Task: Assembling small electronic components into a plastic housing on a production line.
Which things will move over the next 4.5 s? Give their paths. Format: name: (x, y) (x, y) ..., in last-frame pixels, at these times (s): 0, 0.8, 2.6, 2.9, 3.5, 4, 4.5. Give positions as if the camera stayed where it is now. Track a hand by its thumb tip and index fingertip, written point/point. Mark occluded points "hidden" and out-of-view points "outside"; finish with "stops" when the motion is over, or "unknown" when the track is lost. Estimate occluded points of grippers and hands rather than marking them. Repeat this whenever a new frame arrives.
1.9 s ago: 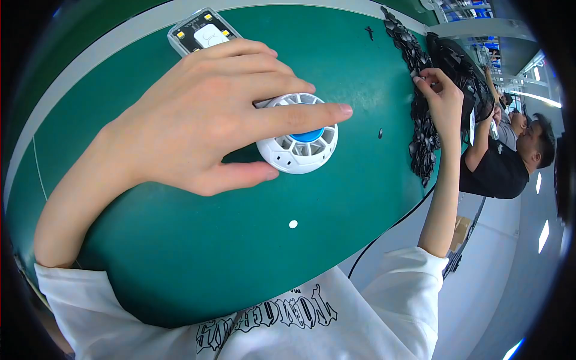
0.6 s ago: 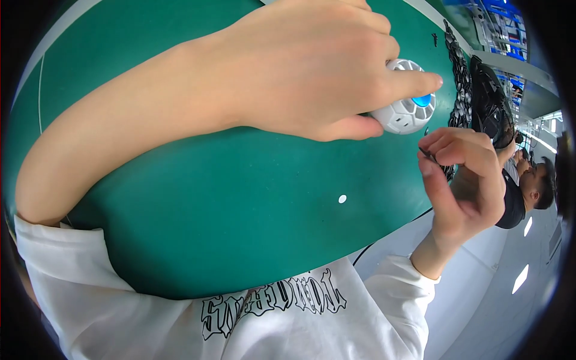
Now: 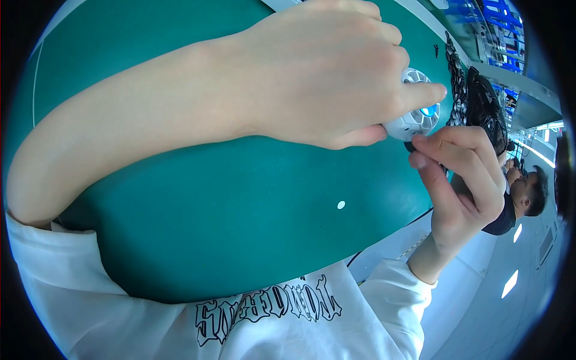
white handheld fan with blue hub: (414, 103) (416, 121) (385, 131) (372, 124) (396, 140) (404, 110) (399, 133)
black pentagon panel: (410, 147) (408, 148) (378, 168) (365, 152) (393, 156) (403, 121) (391, 126)
black pentagon panel: hidden hidden hidden hidden hidden (454, 134) (413, 179)
left hand: (394, 112)/(432, 68) (394, 143)/(439, 99) (349, 153)/(414, 115) (343, 150)/(390, 100) (381, 143)/(421, 98) (367, 121)/(395, 86) (374, 126)/(400, 87)
right hand: (415, 160)/(423, 145) (391, 151)/(417, 79) (370, 150)/(402, 76) (430, 127)/(436, 87) (456, 115)/(456, 112) (452, 138)/(456, 132) (419, 185)/(433, 178)

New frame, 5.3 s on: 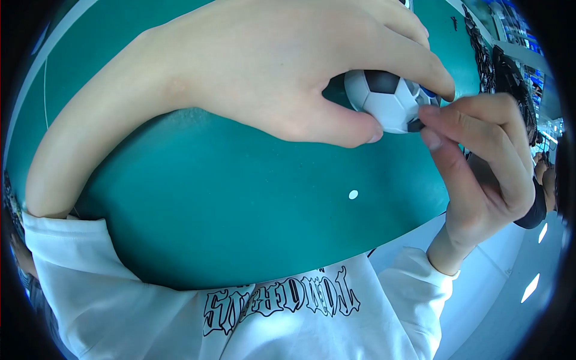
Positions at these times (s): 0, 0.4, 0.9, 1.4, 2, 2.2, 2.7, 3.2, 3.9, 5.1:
white handheld fan with blue hub: (387, 94) (384, 76) (359, 59) (344, 40) (359, 33) (352, 26) (334, 33) (317, 33) (356, 19) (331, 30)
black pentagon panel: (381, 81) (359, 66) (315, 76) (294, 85) hidden hidden hidden hidden hidden hidden
black pentagon panel: (416, 125) (399, 116) (374, 105) (339, 108) (287, 30) (293, 25) (308, 12) (288, 20) (314, 19) hidden
black pentagon panel: hidden hidden hidden hidden hidden (419, 73) (271, 149) (291, 120) (352, 49) (321, 63)
left hand: (310, 54)/(347, 8) (318, 74)/(357, 25) (312, 100)/(361, 42) (313, 116)/(366, 70) (281, 56)/(333, 29) (299, 41)/(369, 32) (286, 59)/(364, 18) (273, 61)/(348, 3) (315, 47)/(393, 34) (298, 73)/(343, 34)
right hand: (426, 140)/(440, 112) (406, 127)/(436, 41) (354, 117)/outside (454, 76)/(453, 38) (474, 75)/(474, 69) (432, 84)/(430, 69) (322, 142)/(322, 120) (313, 132)/(308, 113) (357, 61)/(367, 45) (317, 65)/(320, 5)

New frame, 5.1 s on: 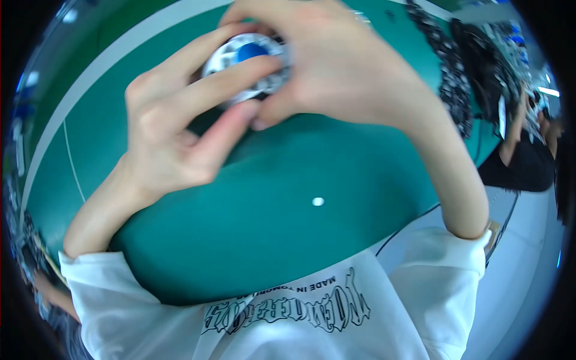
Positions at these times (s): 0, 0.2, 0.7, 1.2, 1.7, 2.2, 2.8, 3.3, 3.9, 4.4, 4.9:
white handheld fan with blue hub: (256, 63) (296, 76) (326, 84) (192, 78) (167, 86) (178, 78) (172, 87) (173, 90) (180, 91) (200, 80) (248, 56)
black pentagon panel: (259, 97) (239, 105) (240, 38) hidden hidden hidden hidden hidden hidden hidden hidden
black pentagon panel: hidden hidden hidden hidden (448, 70) (405, 129) (361, 53) (355, 40) (289, 48) (283, 51) hidden
left hand: (240, 113)/(265, 63) (224, 113)/(249, 65) (246, 63)/(289, 23) (248, 61)/(287, 24) (250, 53)/(285, 31) (257, 44)/(294, 36) (245, 46)/(285, 24) (243, 50)/(283, 25) (249, 62)/(277, 6) (260, 49)/(292, 15) (261, 44)/(290, 19)
right hand: (255, 101)/(243, 42) (292, 74)/(277, 15) (441, 59)/(443, 51) (442, 61)/(445, 57) (450, 72)/(456, 71) (401, 125)/(409, 129) (372, 59)/(364, 45) (360, 49)/(354, 29) (297, 49)/(300, 23) (287, 56)/outside (279, 59)/(277, 3)

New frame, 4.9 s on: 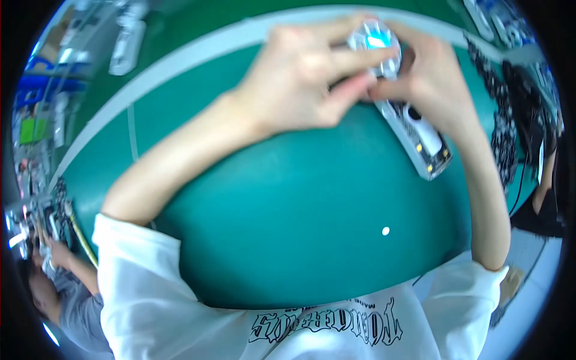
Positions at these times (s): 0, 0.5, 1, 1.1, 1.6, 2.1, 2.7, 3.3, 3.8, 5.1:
white handheld fan with blue hub: (398, 101) (384, 40) outside outside outside hidden hidden hidden hidden hidden
white handheld fan with blue hub: (129, 39) (129, 39) (152, 19) (149, 20) (308, 138) (319, 144) (308, 144) (278, 158) (296, 157) (312, 134)
black pentagon panel: hidden hidden hidden hidden hidden hidden (420, 214) (370, 118) (373, 114) hidden
left hand: (361, 77)/(391, 60) outside (159, 14)/(144, 10) (158, 13)/(144, 9) (294, 165)/(300, 117) (310, 150)/(335, 105) (316, 149)/(351, 87) (328, 135)/(360, 65) (344, 114)/(376, 55) (276, 143)/(340, 118)
right hand: (374, 94)/(371, 38) (377, 80)/(387, 16) (433, 13)/outside (484, 52)/(481, 39) (496, 89)/(497, 79) (504, 98)/(508, 93) (430, 201)/(425, 215) (390, 116)/(386, 110) (371, 106)/(381, 52) (483, 99)/(483, 88)

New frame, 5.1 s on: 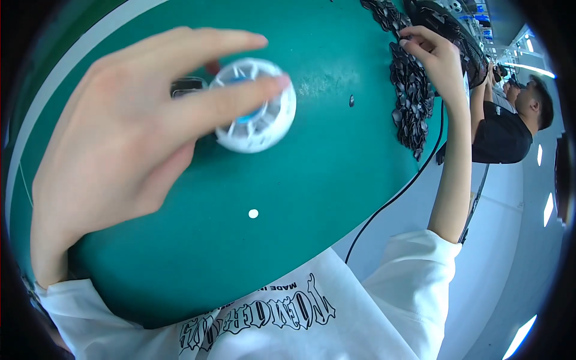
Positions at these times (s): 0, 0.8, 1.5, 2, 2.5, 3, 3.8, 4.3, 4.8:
white handheld fan with blue hub: (236, 101) (347, 84) (362, 86) (372, 94) (374, 115) (322, 166) (333, 169) (353, 182) (348, 178)
black pentagon panel: hidden (328, 99) (342, 97) (346, 103) hidden hidden hidden hidden hidden
black pentagon panel: hidden (433, 151) (374, 117) (385, 110) (385, 149) (340, 192) (326, 203) (344, 187) (331, 196)
black pentagon panel: hidden hidden hidden hidden hidden hidden (409, 179) (375, 194) (364, 198)
left hand: (192, 127)/(271, 71) (305, 135)/(363, 59) (299, 114)/(340, 56) (305, 133)/(342, 71) (335, 155)/(377, 97) (317, 191)/(342, 133) (337, 217)/(376, 168) (326, 198)/(356, 149) (325, 209)/(351, 160)
right hand: (407, 43)/(405, 33) (420, 155)/(441, 151) (391, 124)/(389, 106) (383, 117)/(390, 39) (369, 156)/(357, 72) (380, 124)/(372, 77) (404, 174)/(414, 180) (382, 201)/(390, 186) (359, 208)/(356, 121)

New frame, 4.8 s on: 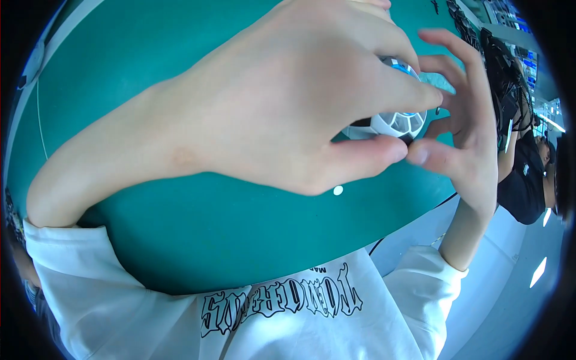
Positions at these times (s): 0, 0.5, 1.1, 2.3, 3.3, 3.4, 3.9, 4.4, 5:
white handheld fan with blue hub: (392, 103) (381, 94) (385, 6) outside outside outside outside outside (391, 11)
black pentagon panel: (361, 122) (336, 85) hidden hidden hidden hidden hidden hidden hidden
black pentagon panel: (407, 141) (392, 149) hidden hidden hidden hidden hidden hidden hidden
black pentagon panel: hidden hidden hidden (409, 13) (376, 7) (367, 0) outside hidden hidden
left hand: (347, 139)/(400, 84) (389, 171)/(446, 116) (291, 66)/(365, 35) outside outside outside outside outside outside
right hand: (396, 155)/(417, 38) (359, 159)/(364, 52) (482, 65)/(480, 52) (411, 31)/(424, 10) outside outside outside outside (478, 48)/(479, 46)

